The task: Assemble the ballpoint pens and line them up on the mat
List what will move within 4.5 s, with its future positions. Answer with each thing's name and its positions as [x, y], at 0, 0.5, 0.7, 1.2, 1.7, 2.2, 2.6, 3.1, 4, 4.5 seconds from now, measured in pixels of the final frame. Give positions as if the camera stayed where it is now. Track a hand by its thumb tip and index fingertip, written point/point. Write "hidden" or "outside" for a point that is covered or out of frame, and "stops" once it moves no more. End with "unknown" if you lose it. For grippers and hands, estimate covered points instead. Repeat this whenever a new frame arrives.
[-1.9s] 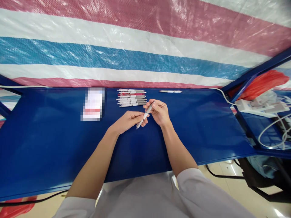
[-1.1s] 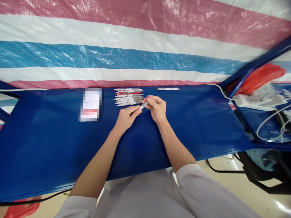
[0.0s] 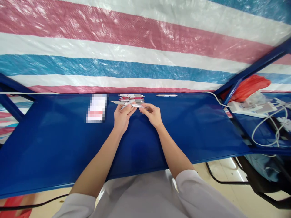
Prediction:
white and grey ballpoint pen: [128, 104] [134, 102] [145, 103] [157, 108] [155, 107] stops
left hand: [131, 104]/[129, 103] [127, 103]/[129, 104] [137, 108]/[137, 106] [141, 125]/[144, 118] [141, 128]/[144, 118] stops
right hand: [140, 109]/[140, 105] [150, 100]/[149, 100] [162, 96]/[159, 97] [172, 103]/[168, 105] [169, 103]/[166, 107] stops

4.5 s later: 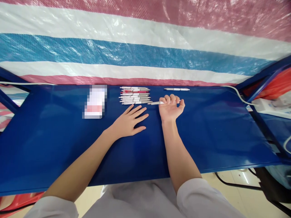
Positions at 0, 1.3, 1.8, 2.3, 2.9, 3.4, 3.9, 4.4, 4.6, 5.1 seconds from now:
white and grey ballpoint pen: [161, 103] [161, 104] [161, 104] [160, 105] [162, 108] [153, 106] [154, 106] [164, 100] [168, 96] [172, 91]
left hand: [145, 127]/[148, 115] [144, 128]/[148, 116] [145, 127]/[148, 116] [143, 120]/[145, 113] [152, 111]/[153, 109] [143, 110]/[144, 109] [143, 111]/[144, 112] [145, 122]/[149, 114] [144, 122]/[148, 114] unknown
right hand: [183, 99]/[177, 105] [181, 100]/[177, 106] [186, 99]/[177, 105] [185, 100]/[175, 108] [184, 102]/[175, 110] [175, 96]/[168, 95] [150, 112]/[142, 109] [169, 102]/[163, 101] [172, 97]/[168, 96] [176, 92]/[172, 91]

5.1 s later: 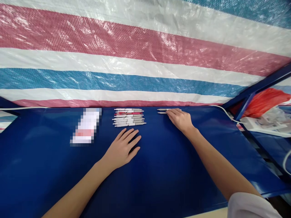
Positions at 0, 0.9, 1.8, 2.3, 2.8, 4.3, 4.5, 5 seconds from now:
white and grey ballpoint pen: [166, 113] [162, 111] [160, 113] [165, 113] stops
white pen barrel: [123, 125] [123, 125] [123, 125] [123, 125] [123, 125] [135, 127] [133, 138] [137, 136]
grey pen grip section: [140, 124] [140, 124] [140, 124] [140, 124] [140, 124] [144, 123] [144, 125] [145, 121]
right hand: [170, 113]/[166, 113] [163, 111]/[161, 111] [162, 113]/[159, 110] [155, 123]/[151, 119] [141, 146]/[138, 137] [145, 134]/[142, 129] [146, 124]/[146, 120] [146, 117]/[147, 117]

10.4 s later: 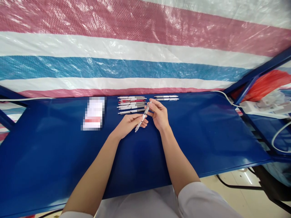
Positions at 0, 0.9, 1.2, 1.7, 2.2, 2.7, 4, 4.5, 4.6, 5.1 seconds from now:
white pen barrel: [140, 124] [139, 124] [138, 126] [140, 123] [133, 123] [131, 121] [135, 122] [137, 127] [137, 127] [138, 124]
grey pen grip section: [147, 109] [148, 109] [151, 106] [154, 98] [147, 110] [143, 115] hidden hidden hidden [145, 117]
thin dark ink refill: hidden hidden hidden [147, 109] [129, 108] [127, 106] [134, 108] [143, 116] stops
left hand: [144, 117]/[147, 118] [145, 117]/[147, 119] [145, 118]/[148, 115] [145, 117]/[146, 114] [133, 115]/[133, 110] [130, 113]/[131, 108] [136, 116]/[137, 111] [144, 123]/[143, 117] [144, 122]/[142, 117] [144, 124]/[144, 119]
right hand: [149, 104]/[150, 100] [148, 105]/[150, 102] [153, 103]/[153, 98] [158, 92]/[159, 88] [145, 109]/[140, 106] [142, 114]/[140, 114] [145, 109]/[145, 104] [146, 111]/[145, 109] [147, 111]/[146, 110] [146, 113]/[148, 111]

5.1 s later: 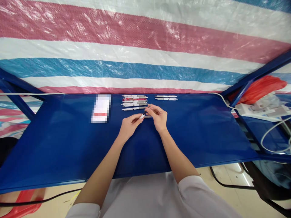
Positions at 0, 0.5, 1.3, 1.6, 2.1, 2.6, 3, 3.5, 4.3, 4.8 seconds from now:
white pen barrel: [140, 119] [137, 115] [134, 108] [133, 107] [133, 108] stops
thin dark ink refill: [145, 112] [151, 111] [148, 108] [149, 106] [149, 106] [149, 107] [148, 108] [147, 110] stops
left hand: [144, 119]/[144, 115] [140, 113]/[138, 110] [134, 106]/[131, 103] [133, 105]/[131, 102] [133, 105]/[132, 102] [134, 106]/[133, 103] [135, 108]/[133, 104] [136, 111]/[136, 109] [135, 111]/[137, 108] [135, 109]/[133, 105]
right hand: [147, 109]/[148, 108] [157, 104]/[156, 102] [150, 103]/[151, 101] [152, 101]/[152, 101] [152, 101]/[152, 100] [151, 102]/[152, 101] [150, 103]/[151, 101] [149, 104]/[149, 103] [147, 105]/[148, 103] [147, 107]/[145, 106]

